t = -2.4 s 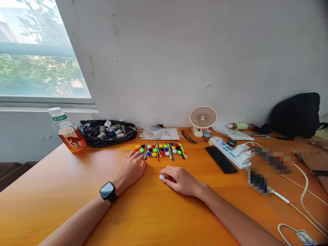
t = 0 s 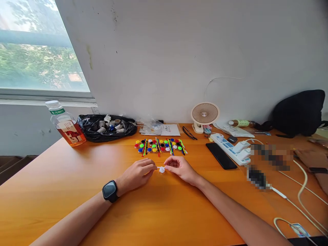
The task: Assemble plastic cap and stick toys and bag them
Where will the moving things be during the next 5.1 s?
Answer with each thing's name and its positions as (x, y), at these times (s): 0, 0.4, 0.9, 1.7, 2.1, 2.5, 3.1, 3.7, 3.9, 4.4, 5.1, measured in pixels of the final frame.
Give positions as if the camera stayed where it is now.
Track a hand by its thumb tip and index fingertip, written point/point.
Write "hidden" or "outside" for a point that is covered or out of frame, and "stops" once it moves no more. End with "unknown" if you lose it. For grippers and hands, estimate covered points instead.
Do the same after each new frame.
left hand: (154, 169)/(159, 171) (159, 174)/(165, 174) (159, 173)/(162, 160) (144, 154)/(147, 145) (149, 143)/(151, 142) (152, 141)/(153, 143) (151, 141)/(152, 141) (150, 143)/(154, 144) (151, 144)/(154, 144) (151, 145)/(152, 145) (156, 145)/(157, 144)
right hand: (164, 168)/(165, 166) (164, 169)/(165, 169) (170, 159)/(170, 160) (171, 157)/(175, 164) (170, 157)/(176, 166) (170, 157)/(175, 166) (170, 159)/(173, 166) (169, 160)/(172, 166) (169, 160)/(173, 166) (164, 173)/(165, 168) (164, 173)/(164, 170)

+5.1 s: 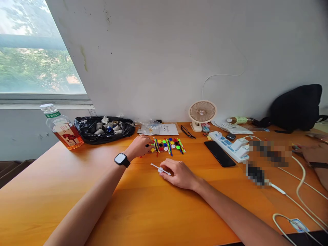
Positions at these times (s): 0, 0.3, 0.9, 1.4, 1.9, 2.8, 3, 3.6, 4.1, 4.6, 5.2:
white plastic cap: (160, 170) (160, 171) hidden hidden hidden hidden hidden hidden (180, 164) hidden hidden
white plastic stick: (160, 169) (160, 169) (167, 160) (167, 160) (166, 160) (167, 162) (169, 162) (172, 163) (175, 167) (185, 186) (185, 186)
red plastic cap: hidden (133, 147) (133, 147) (133, 147) (133, 147) (133, 147) (131, 147) (131, 148) (135, 137) (156, 173) (155, 173)
red plastic stick: hidden hidden hidden hidden hidden (128, 141) (129, 142) (129, 142) (138, 137) (152, 171) (154, 173)
left hand: (154, 146)/(155, 145) (139, 136)/(140, 137) (133, 148)/(134, 148) (139, 146)/(139, 147) (142, 147)/(141, 148) (131, 145)/(131, 144) (133, 146)/(132, 144) (133, 147)/(132, 144) (145, 145)/(144, 141) (158, 172)/(160, 174) (159, 176)/(160, 173)
right hand: (162, 173)/(162, 171) (161, 178)/(156, 173) (167, 164)/(166, 164) (166, 165)/(165, 165) (166, 165)/(165, 166) (168, 165)/(166, 168) (172, 164)/(168, 166) (177, 164)/(174, 164) (178, 161)/(173, 158) (161, 172)/(159, 172) (162, 173)/(158, 174)

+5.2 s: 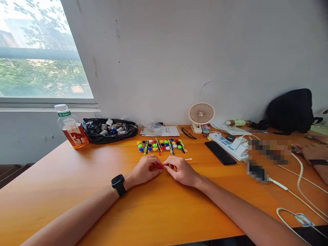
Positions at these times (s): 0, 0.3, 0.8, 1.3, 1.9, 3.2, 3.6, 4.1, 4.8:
left hand: (163, 170)/(163, 167) (163, 172)/(164, 168) (163, 170)/(163, 167) (163, 167)/(162, 168) (163, 170)/(163, 161) (142, 149)/(143, 148) (144, 150)/(147, 146) (143, 149)/(146, 149) (143, 150)/(147, 150)
right hand: (166, 167)/(162, 169) (167, 168)/(163, 169) (166, 166)/(165, 168) (167, 163)/(165, 165) (166, 158)/(166, 159) (170, 153)/(170, 157) (169, 155)/(169, 159) (167, 158)/(168, 162) (166, 160)/(167, 166)

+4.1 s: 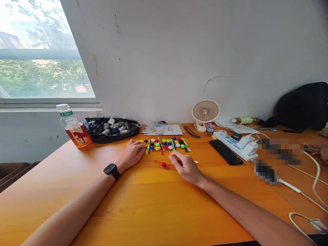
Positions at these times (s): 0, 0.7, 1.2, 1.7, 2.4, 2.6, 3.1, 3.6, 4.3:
red plastic cap: (163, 165) (163, 165) (163, 165) (170, 164) (179, 163) (181, 162) (188, 161) stops
red plastic stick: (163, 164) (163, 164) (163, 164) (167, 163) (177, 162) (180, 162) (188, 161) stops
blue plastic cap: hidden hidden hidden hidden hidden hidden (144, 151) (158, 167) (161, 166)
blue plastic stick: hidden hidden hidden hidden hidden hidden (147, 150) (161, 172) (160, 175)
left hand: (145, 149)/(148, 148) (145, 149)/(149, 150) (146, 149)/(149, 152) (146, 150)/(148, 152) (144, 150)/(146, 152) (144, 151)/(146, 154) (148, 151)/(149, 155) (162, 166)/(162, 167) (164, 167)/(163, 166)
right hand: (170, 158)/(171, 162) (169, 160)/(170, 166) (169, 160)/(169, 163) (167, 173)/(168, 173) (177, 160)/(181, 163) (176, 159)/(182, 163) (168, 166)/(164, 160) (171, 168)/(169, 168) (166, 174)/(166, 176)

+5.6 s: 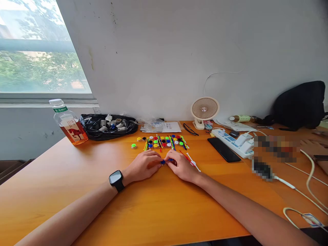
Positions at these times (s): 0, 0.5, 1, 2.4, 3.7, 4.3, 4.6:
yellow plastic stick: hidden hidden hidden hidden (146, 146) (145, 147) (137, 139)
green plastic cap: (134, 146) (134, 146) (134, 146) hidden (141, 146) (144, 143) (145, 142)
left hand: (160, 164)/(165, 162) (161, 167)/(162, 166) (162, 165)/(163, 152) (146, 149)/(149, 144) (145, 147)/(146, 147) (146, 146)/(148, 141) (138, 141)/(144, 135)
right hand: (168, 160)/(166, 164) (169, 162)/(166, 166) (169, 154)/(169, 149) (169, 156)/(174, 163) (167, 159)/(172, 167) (167, 160)/(171, 167) (165, 166)/(161, 162)

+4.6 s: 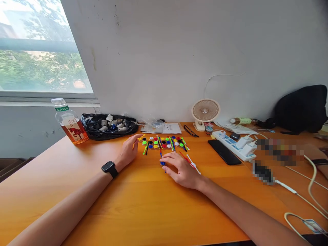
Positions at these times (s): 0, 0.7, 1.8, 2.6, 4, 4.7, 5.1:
blue plastic cap: (163, 163) hidden (191, 163) hidden hidden hidden hidden
blue plastic stick: (162, 159) hidden (188, 158) (188, 158) hidden hidden hidden
yellow plastic cap: (139, 139) (134, 144) hidden (161, 164) stops
yellow plastic stick: (137, 140) (138, 144) (162, 160) (164, 163) stops
left hand: (138, 141)/(144, 136) (139, 144)/(136, 142) (163, 169)/(165, 170) (163, 167)/(162, 163) (164, 164)/(166, 158) (138, 143)/(143, 139) (143, 145)/(143, 145)
right hand: (165, 168)/(160, 164) (168, 169)/(178, 170) (166, 161)/(164, 164) (171, 166)/(172, 172) (170, 155)/(170, 152) (173, 151)/(175, 159) (170, 155)/(175, 164)

